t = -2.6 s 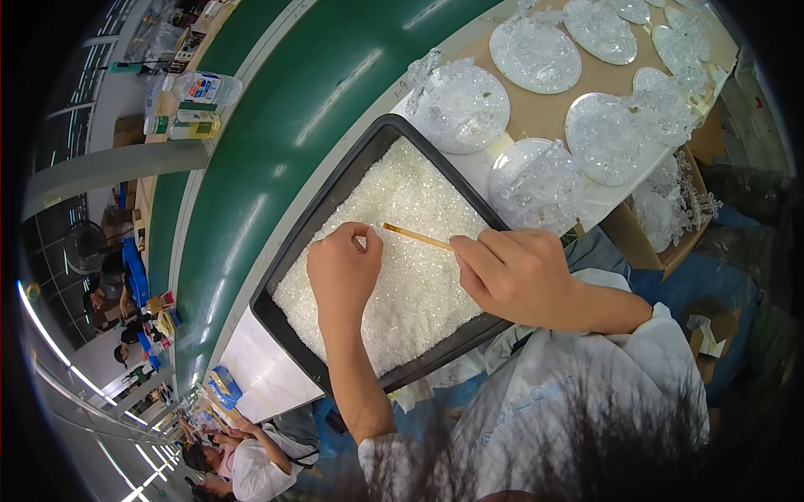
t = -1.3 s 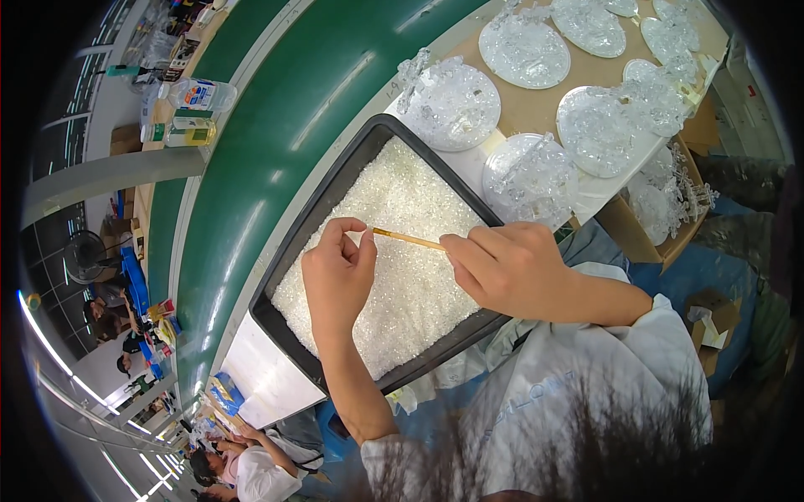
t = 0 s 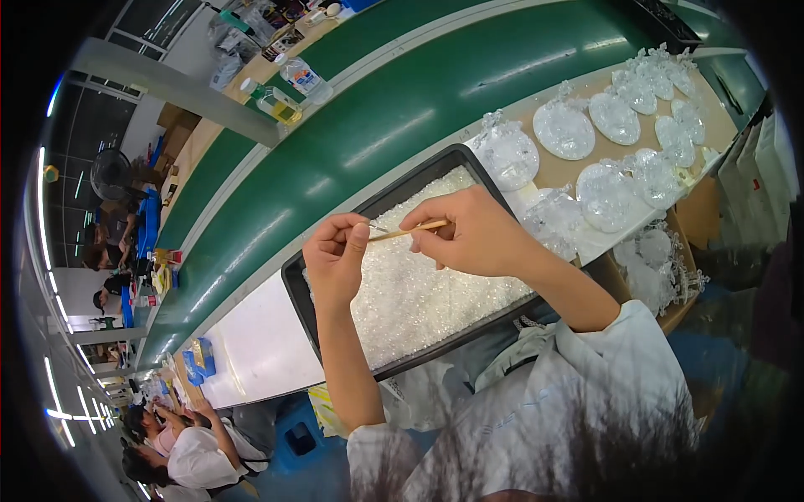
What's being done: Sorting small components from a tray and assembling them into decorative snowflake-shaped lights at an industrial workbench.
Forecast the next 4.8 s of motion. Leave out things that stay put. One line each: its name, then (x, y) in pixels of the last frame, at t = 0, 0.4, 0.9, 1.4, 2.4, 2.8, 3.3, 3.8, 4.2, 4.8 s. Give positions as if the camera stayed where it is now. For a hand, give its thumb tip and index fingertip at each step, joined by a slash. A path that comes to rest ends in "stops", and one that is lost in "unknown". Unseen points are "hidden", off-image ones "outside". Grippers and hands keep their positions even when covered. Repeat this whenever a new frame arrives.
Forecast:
thin wooden-handled brush: (402, 232) (415, 224) hidden hidden (425, 233) (423, 239) (425, 234) stops
small clear plastic strip: (378, 227) (386, 229) (390, 233) (393, 234) (397, 248) stops
left hand: (363, 220)/(362, 222) (370, 223)/(368, 221) (376, 229)/(373, 223) (390, 234)/(385, 229) (384, 254)/(385, 252) (386, 253)/(387, 248) (391, 255)/(391, 232) (374, 244)/(370, 238) (386, 249)/(384, 244) (386, 248)/(385, 240)
right hand: (420, 236)/(412, 228) (405, 233)/(401, 226) (406, 236)/(408, 233) (412, 236)/(414, 233) (415, 249)/(413, 241) (416, 249)/(414, 243) (421, 249)/(417, 247) stops

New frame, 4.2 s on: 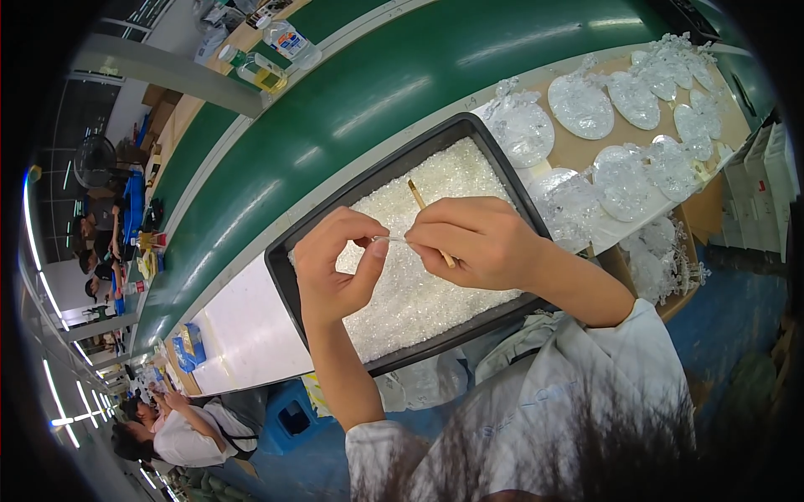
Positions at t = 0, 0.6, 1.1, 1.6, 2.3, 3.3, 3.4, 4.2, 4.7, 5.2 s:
thin wooden-handled brush: (430, 222) (430, 218) (453, 243) (439, 202) (433, 206) (435, 213) (432, 214) (438, 234) (445, 233) (456, 243)
small clear plastic strip: (394, 238) (396, 232) (420, 234) (430, 214) (430, 221) (420, 227) (420, 228) (413, 244) (410, 239) (415, 245)
left hand: (383, 237)/(381, 232) (383, 235)/(382, 226) (397, 244)/(396, 238) (408, 220)/(404, 219) (420, 235)/(416, 231) (417, 237)/(410, 236) (419, 236)/(410, 238) (411, 242)/(402, 239) (398, 237)/(389, 227) (404, 233)/(397, 226)
right hand: (425, 243)/(418, 237) (427, 242)/(419, 236) (435, 236)/(427, 232) (444, 220)/(435, 215) (439, 224)/(435, 220) (432, 231)/(429, 222) (430, 230)/(427, 220) (426, 255)/(427, 245) (431, 243)/(432, 237) (432, 253)/(433, 248)

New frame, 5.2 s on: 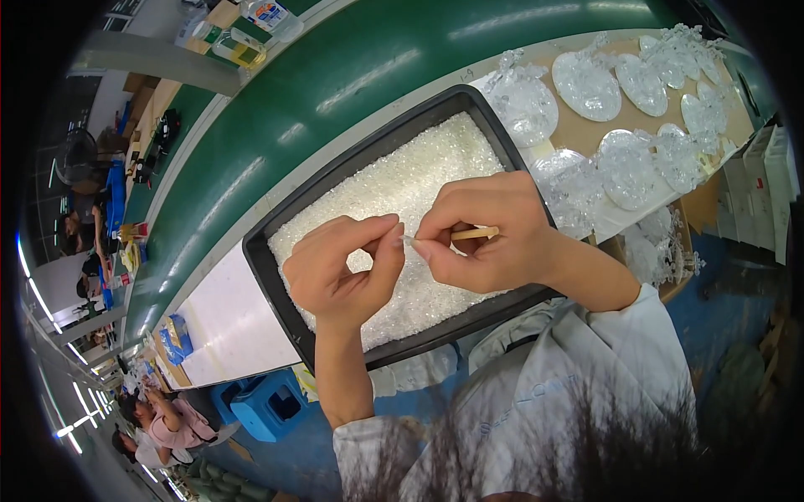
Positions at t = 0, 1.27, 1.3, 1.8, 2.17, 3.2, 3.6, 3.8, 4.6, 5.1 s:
left hand: (395, 223)/(388, 215) (402, 230)/(397, 220) (402, 231)/(397, 220) (404, 235)/(397, 232) (401, 228)/(404, 218) (399, 232)/(402, 228) (400, 230)/(400, 228) (399, 229)/(400, 229) (401, 232)/(407, 227) (398, 228)/(403, 223)

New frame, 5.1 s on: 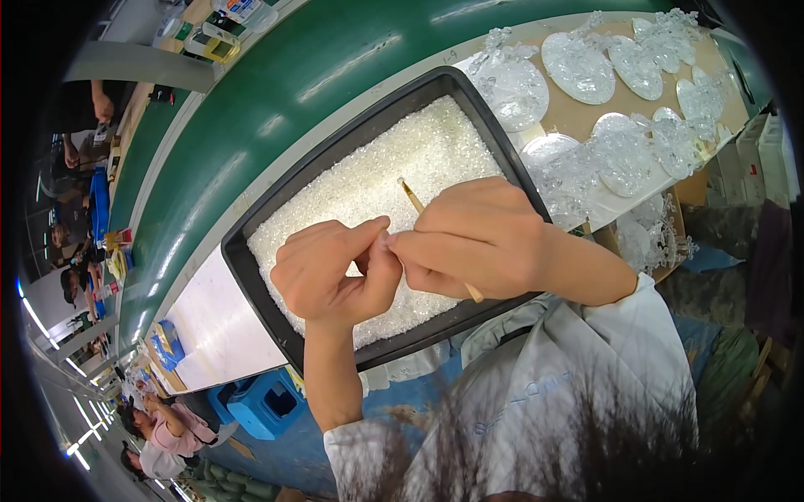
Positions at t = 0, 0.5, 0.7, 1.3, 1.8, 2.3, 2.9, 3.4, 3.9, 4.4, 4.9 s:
thin wooden-handled brush: (440, 238) (441, 234) (440, 238) (442, 221) (430, 228) (437, 237) (444, 233) (432, 242) stops
small clear plastic strip: (386, 233) (387, 230) (386, 232) (383, 221) (391, 230) (398, 241) stops
left hand: (376, 227)/(381, 221) (375, 226)/(381, 218) (376, 225)/(384, 216) (375, 223)/(374, 212) (386, 226)/(372, 218) (400, 244)/(391, 241) (402, 239)/(394, 233) (391, 240)/(386, 233) (397, 243)/(391, 237) (398, 244)/(394, 241) (395, 245)/(389, 236)
right hand: (418, 246)/(407, 243) (420, 239)/(409, 241) (419, 242)/(407, 244) (413, 223)/(406, 222) (413, 235)/(398, 229) (412, 249)/(407, 250) (409, 250)/(417, 251) (408, 250)/(403, 248) (405, 251)/(413, 254) stops

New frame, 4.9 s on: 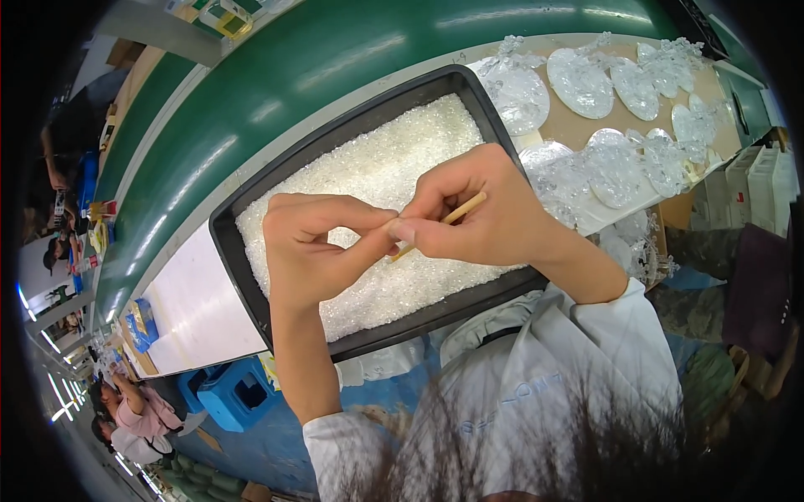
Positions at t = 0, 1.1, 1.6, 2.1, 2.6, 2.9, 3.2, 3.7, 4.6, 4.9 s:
thin wooden-handled brush: (436, 230) (438, 212) (431, 204) (435, 200) (433, 207) (438, 211) (439, 210) (440, 218) (438, 228) (441, 229)
small clear plastic strip: (398, 220) (371, 198) (388, 194) (382, 191) (391, 194) (396, 198) (397, 205) (393, 209) (393, 214) (397, 215)
left hand: (394, 229)/(390, 220) (347, 196)/(348, 194) (361, 193)/(363, 191) (372, 195)/(370, 189) (385, 201)/(385, 194) (384, 204)/(386, 200) (386, 210)/(389, 206) (378, 212)/(385, 210) (378, 214)/(381, 222) (379, 214)/(381, 222)
right hand: (404, 234)/(412, 237) (440, 182)/(444, 207) (409, 207)/(402, 189) (411, 197)/(404, 185) (412, 200)/(407, 190) (416, 205)/(412, 197) (413, 210)/(410, 200) (410, 218)/(411, 208) (413, 219)/(410, 217) (418, 218)/(410, 217)

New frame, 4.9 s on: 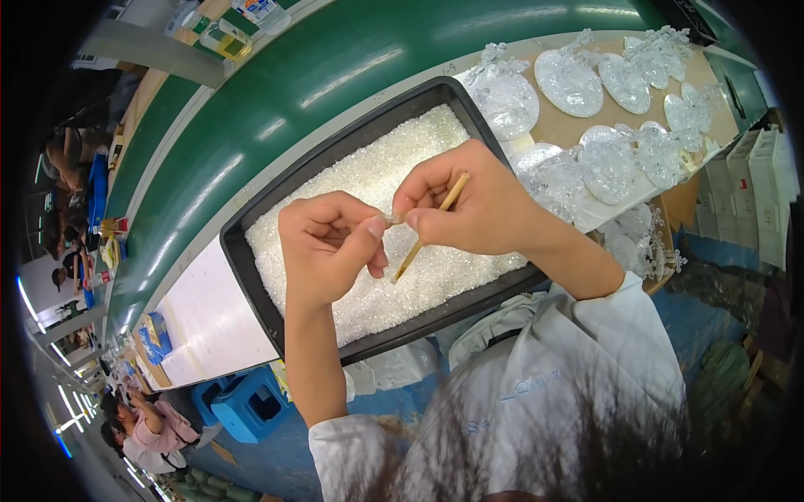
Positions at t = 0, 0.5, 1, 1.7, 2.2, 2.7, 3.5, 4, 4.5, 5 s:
thin wooden-handled brush: (428, 230) (421, 206) (374, 144) (361, 157) stops
small clear plastic strip: (392, 221) (370, 217) (368, 209) (380, 196) (397, 220) (403, 227) (436, 242) (437, 247) (442, 244) (446, 242)
left hand: (375, 221)/(378, 228) (346, 218)/(353, 227) (341, 214)/(347, 220) (357, 200)/(361, 207) (386, 222)/(384, 230) (378, 230)/(379, 240) (409, 248)/(399, 251) (413, 253)/(409, 251) (441, 260)/(443, 257) (411, 246)/(416, 244)
right hand: (412, 223)/(405, 223) (410, 199)/(414, 206) (416, 198)/(404, 200) (410, 203)/(395, 200) (405, 224)/(413, 237) (415, 224)/(410, 249) (478, 93)/(368, 112) (503, 85)/(374, 104) (539, 100)/(361, 128) (501, 113)/(338, 154)

